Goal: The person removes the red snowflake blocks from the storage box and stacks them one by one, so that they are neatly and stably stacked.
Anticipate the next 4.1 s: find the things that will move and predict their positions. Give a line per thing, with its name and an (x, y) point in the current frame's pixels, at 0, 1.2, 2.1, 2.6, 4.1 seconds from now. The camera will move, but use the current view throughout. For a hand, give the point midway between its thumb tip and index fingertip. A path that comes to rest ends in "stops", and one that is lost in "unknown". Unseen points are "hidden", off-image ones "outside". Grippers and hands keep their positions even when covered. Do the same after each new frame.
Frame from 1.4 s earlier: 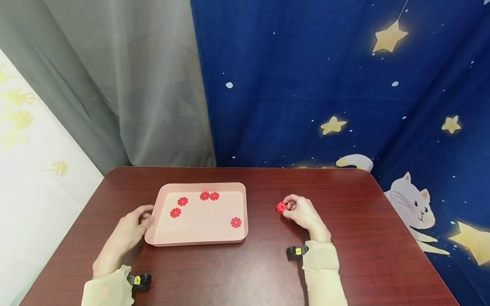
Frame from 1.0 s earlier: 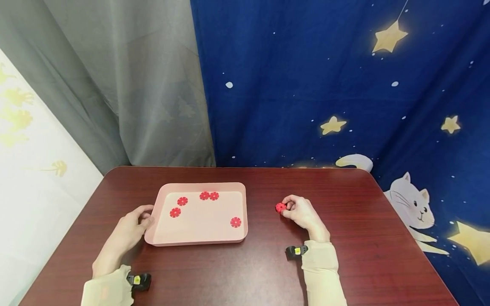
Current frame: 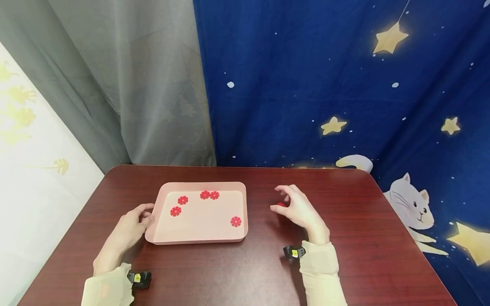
right hand: (269, 199) (229, 219) (231, 225) (231, 223) (227, 219)

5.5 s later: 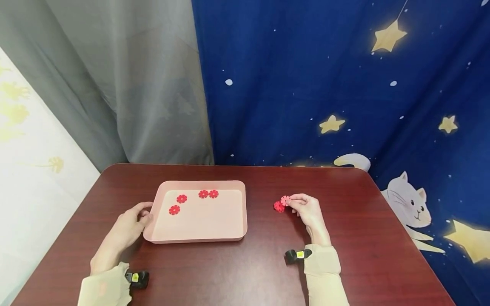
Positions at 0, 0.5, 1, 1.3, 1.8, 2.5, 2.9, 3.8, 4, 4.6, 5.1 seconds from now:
right hand: (283, 200) (279, 202) (279, 202) (282, 198) (277, 196) (230, 177) (214, 181) (209, 196) (209, 199) (208, 202) (211, 203)

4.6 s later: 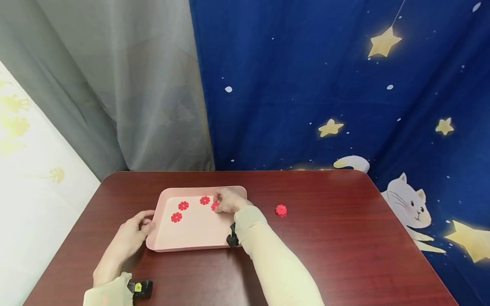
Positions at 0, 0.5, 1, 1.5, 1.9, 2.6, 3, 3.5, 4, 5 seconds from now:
red snowflake block: (216, 206) (218, 206) (220, 191) (266, 189) (284, 205) (282, 208) stops
right hand: (210, 208) (213, 209) (218, 194) (264, 193) (283, 209) (281, 212) (281, 211) (283, 207) (245, 187) (200, 205)

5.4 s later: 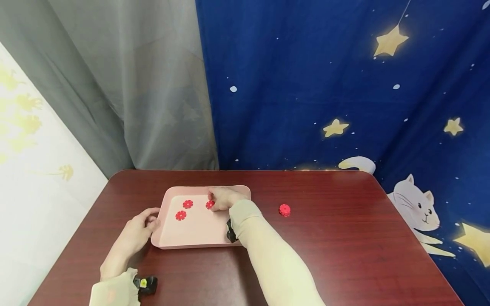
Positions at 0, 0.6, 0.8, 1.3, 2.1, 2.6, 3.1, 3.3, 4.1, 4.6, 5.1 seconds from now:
red snowflake block: (210, 204) (212, 205) (211, 204) (221, 191) (286, 201) (287, 206) stops
right hand: (206, 207) (208, 209) (206, 208) (214, 194) (280, 201) (281, 206) (279, 207) (279, 207) (276, 194) (231, 193) (188, 199)

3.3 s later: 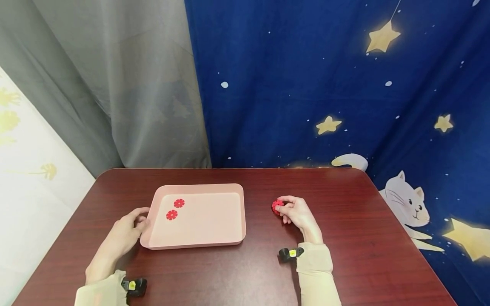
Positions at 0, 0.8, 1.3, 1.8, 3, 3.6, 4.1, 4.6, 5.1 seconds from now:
red snowflake block: (179, 203) (179, 203) (179, 203) (179, 203) (180, 207) (180, 210) (181, 208) (202, 193) (263, 194)
right hand: (272, 205) (269, 192) (223, 192) (179, 198) (174, 208) (179, 210) (178, 211) (197, 198) (257, 197)

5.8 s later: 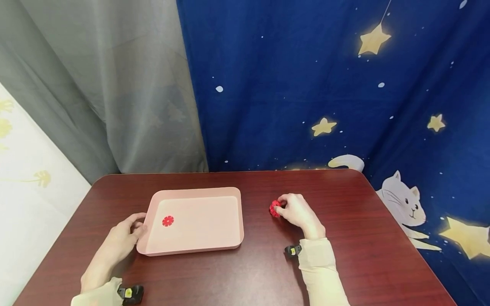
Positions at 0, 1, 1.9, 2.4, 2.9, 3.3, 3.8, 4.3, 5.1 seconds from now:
red snowflake block: (168, 221) (168, 221) (168, 221) (168, 221) (168, 221) (168, 221) (166, 223) (164, 223) (189, 207)
right hand: (272, 207) (268, 213) (266, 207) (226, 200) (178, 205) (165, 218) (165, 224) (165, 223) (190, 209)

